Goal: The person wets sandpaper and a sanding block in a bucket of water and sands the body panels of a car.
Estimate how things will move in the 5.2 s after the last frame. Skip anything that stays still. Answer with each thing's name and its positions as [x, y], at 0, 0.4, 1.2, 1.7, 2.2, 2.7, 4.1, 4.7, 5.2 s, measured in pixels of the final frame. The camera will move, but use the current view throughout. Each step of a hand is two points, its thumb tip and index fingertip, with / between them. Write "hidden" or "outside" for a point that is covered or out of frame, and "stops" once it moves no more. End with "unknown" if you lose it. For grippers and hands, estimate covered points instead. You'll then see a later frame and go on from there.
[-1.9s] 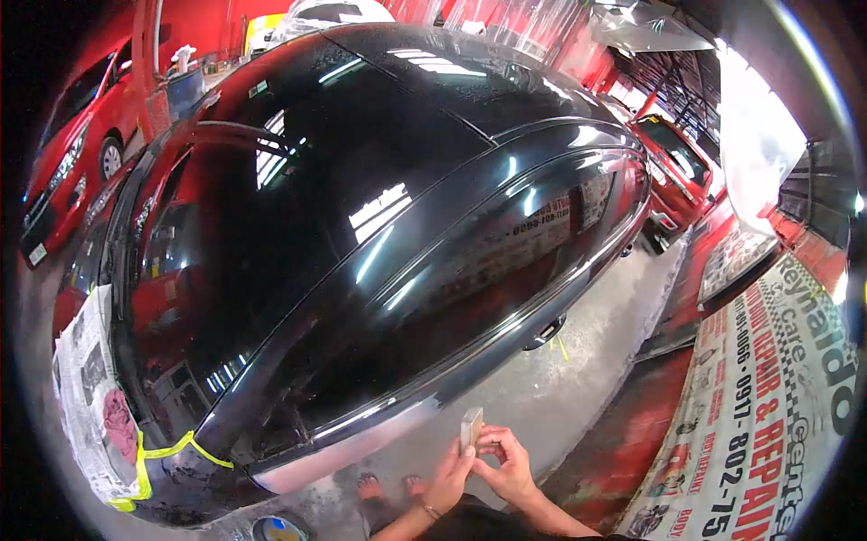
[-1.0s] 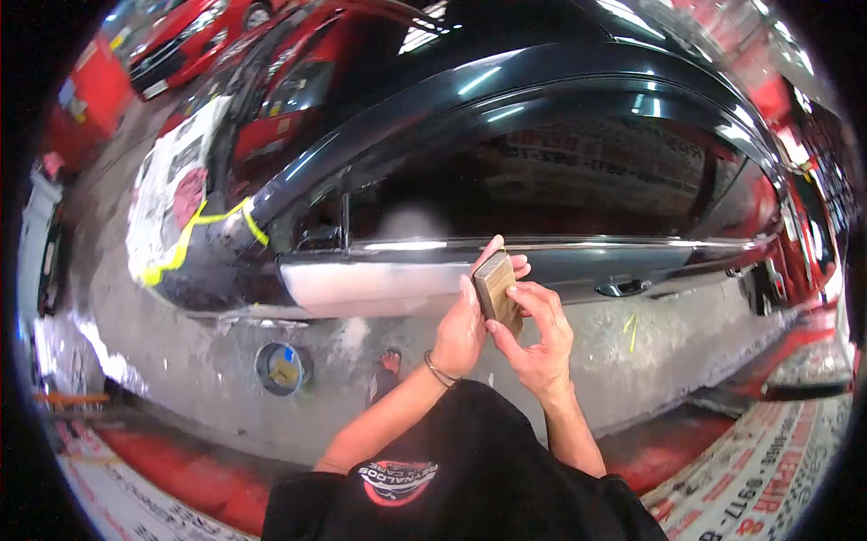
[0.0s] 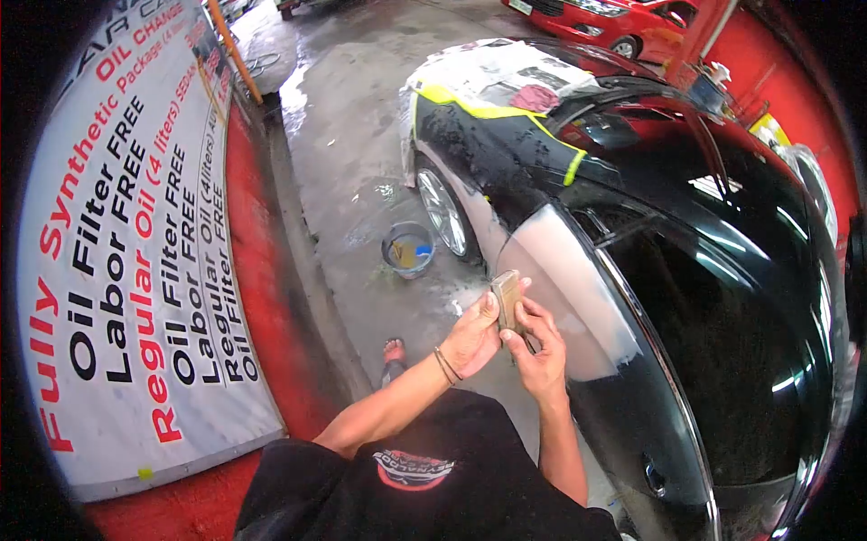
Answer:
wooden sanding block with sandpaper: [509, 303] [440, 259] [409, 293] [405, 289] [399, 266] [411, 256] [462, 244] [474, 218] [458, 190]
blue-gray water bucket: [408, 250] [408, 250] [408, 250] [408, 250] [412, 252] [448, 310] [454, 325] stops
left hand: [490, 294]/[516, 277] [431, 243]/[444, 243] [397, 269]/[402, 271] [399, 276]/[406, 279] [391, 253]/[399, 253] [407, 243]/[410, 240] [468, 247]/[462, 234] [479, 222]/[470, 211] [463, 194]/[452, 185]
right hand: [504, 337]/[515, 311] [434, 270]/[442, 264] [421, 296]/[419, 305] [412, 272]/[412, 263] [412, 281]/[418, 276] [436, 334]/[442, 334] [481, 294]/[479, 286] [470, 299]/[476, 297] [469, 298]/[474, 296]

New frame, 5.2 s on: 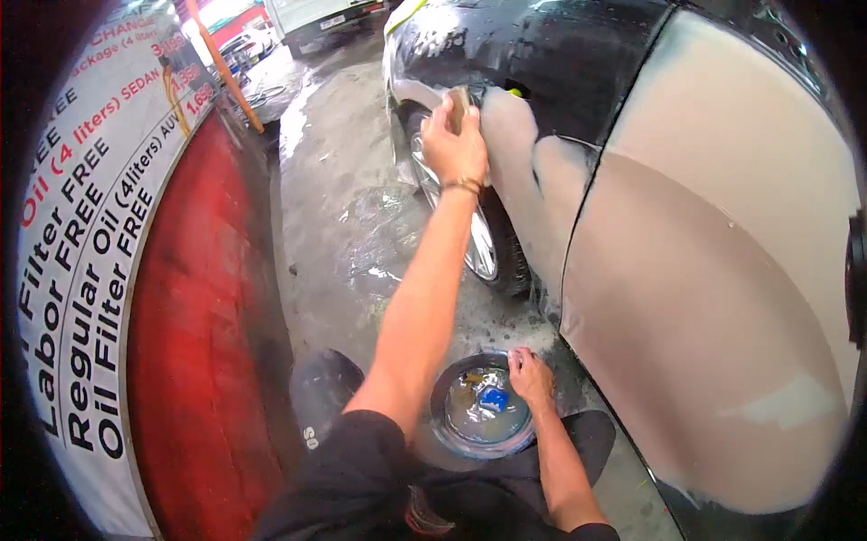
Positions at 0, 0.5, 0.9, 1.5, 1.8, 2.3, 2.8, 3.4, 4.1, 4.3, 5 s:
wooden sanding block with sandpaper: [458, 108] [430, 81] [455, 101] [409, 73] [441, 97] [439, 94] [442, 97] [410, 83] [398, 81] [398, 83] [405, 78]
left hand: [469, 112]/[445, 102] [442, 84]/[426, 76] [463, 105]/[440, 86] [419, 74]/[406, 66] [453, 110]/[435, 84] [448, 105]/[431, 82] [454, 115]/[435, 84] [418, 89]/[405, 76] [402, 78]/[394, 77] [402, 82]/[392, 81] [411, 82]/[399, 74]
right hand: [512, 354]/[520, 350] [509, 353]/[517, 348] [517, 350]/[521, 341] [587, 44]/[564, 10] [586, 45]/[558, 9] [592, 45]/[562, 11] [598, 44]/[566, 10] [606, 44]/[575, 12] [617, 40]/[583, 9] [605, 41]/[570, 10] [603, 40]/[569, 9]

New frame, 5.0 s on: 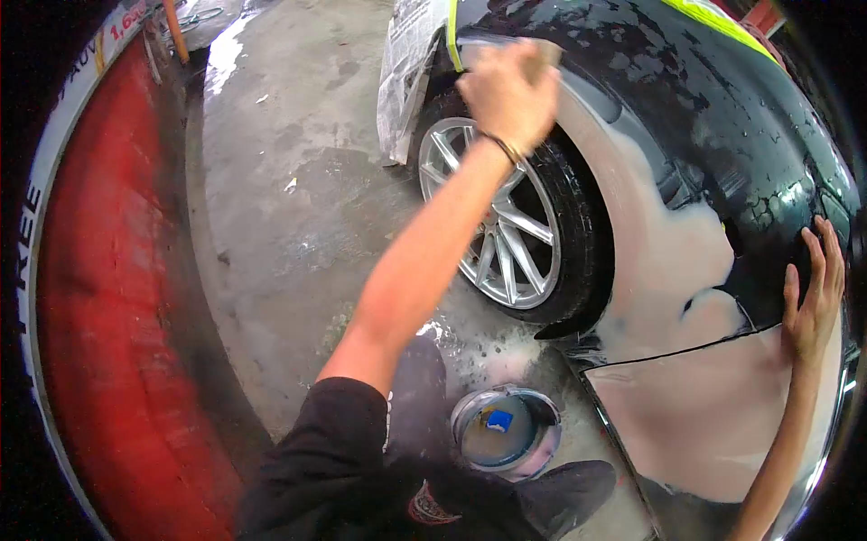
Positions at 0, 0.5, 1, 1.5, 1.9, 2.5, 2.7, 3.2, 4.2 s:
wooden sanding block with sandpaper: [540, 62] [478, 44] [478, 40] [502, 61] [508, 64] [528, 92] [634, 208] [634, 274] [617, 217]
left hand: [552, 74]/[530, 48] [492, 46]/[467, 35] [493, 40]/[466, 30] [513, 66]/[488, 51] [527, 72]/[501, 50] [548, 101]/[522, 82] [635, 228]/[627, 193] [638, 283]/[631, 255] [632, 226]/[613, 200]
right hand: [805, 264]/[811, 228] [807, 268]/[812, 229] [806, 267]/[811, 228] [805, 266]/[813, 228] [804, 267]/[811, 230] [805, 264]/[812, 228] [804, 265]/[811, 230] [801, 264]/[811, 233] [803, 274]/[820, 248]

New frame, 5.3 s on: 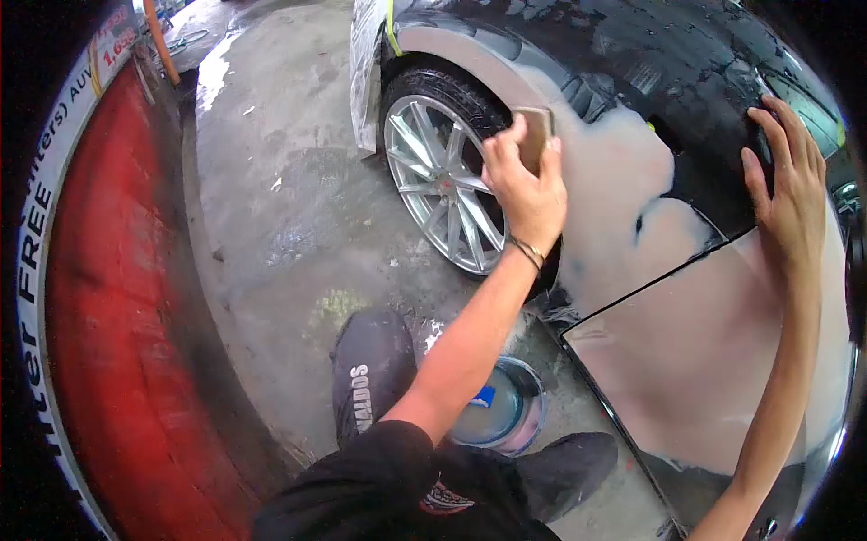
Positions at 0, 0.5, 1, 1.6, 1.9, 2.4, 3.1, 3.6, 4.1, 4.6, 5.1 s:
wooden sanding block with sandpaper: [534, 138] [520, 93] [463, 55] [486, 52] [421, 25] [409, 36] [399, 34] [415, 24] [462, 35] [555, 161] [572, 246]
left hand: [554, 145]/[523, 124] [539, 106]/[506, 75] [476, 58]/[449, 43] [498, 68]/[472, 41] [434, 24]/[411, 22] [420, 34]/[400, 34] [408, 31]/[394, 29] [429, 25]/[409, 21] [477, 37]/[454, 25] [567, 170]/[549, 149] [591, 252]/[567, 232]
right hand: [763, 150]/[762, 112] [767, 154]/[762, 110] [767, 155]/[760, 107] [763, 156]/[760, 106] [764, 158]/[759, 108] [766, 154]/[761, 105] [766, 156]/[761, 108] [766, 154]/[760, 109] [761, 151]/[758, 109] [751, 156]/[764, 127] [761, 176]/[778, 146]

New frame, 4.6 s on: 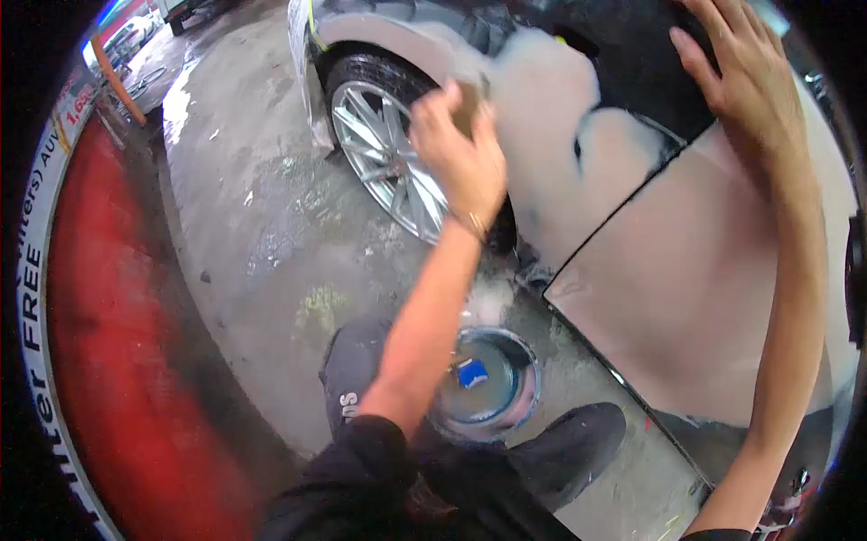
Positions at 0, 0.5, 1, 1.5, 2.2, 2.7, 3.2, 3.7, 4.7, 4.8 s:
wooden sanding block with sandpaper: [469, 105] [513, 192] [512, 190] [477, 126] [411, 250] [388, 257] [502, 172] [511, 166] [412, 97] [424, 97]
left hand: [486, 111]/[458, 94] [537, 195]/[504, 178] [532, 190]/[503, 174] [498, 131]/[470, 116] [425, 255]/[404, 237] [403, 257]/[384, 246] [519, 181]/[489, 163] [523, 182]/[498, 162] [390, 61]/[407, 61] [396, 62]/[416, 61]
right hand: [684, 38]/[688, 2] [699, 52]/[710, 15] [695, 49]/[706, 16] [697, 53]/[710, 18] [494, 326]/[498, 318] [472, 363]/[486, 365] [664, 25]/outside [661, 29]/outside [664, 30]/outside [666, 31]/outside

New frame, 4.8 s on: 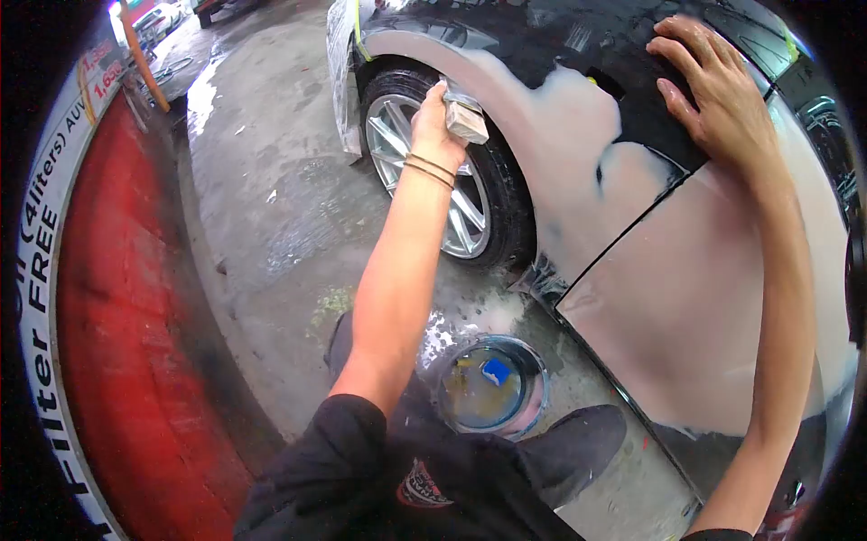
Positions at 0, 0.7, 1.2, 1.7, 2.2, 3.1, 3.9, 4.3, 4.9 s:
wooden sanding block with sandpaper: [465, 116] [524, 239] [524, 227] [525, 216] [543, 221] [490, 90] [429, 51] [479, 73] [413, 43]
left hand: [442, 82]/[459, 83] [527, 197]/[529, 209] [522, 186]/[527, 195] [516, 183]/[517, 190] [555, 229]/[533, 210] [507, 99]/[482, 80] [444, 60]/[421, 50] [493, 90]/[471, 72] [423, 49]/[404, 42]
right hand: [678, 78]/[663, 44] [669, 93]/[662, 52] [666, 94]/[658, 53] [669, 95]/[663, 56] [672, 75]/[655, 41] [678, 78]/[665, 44] stops

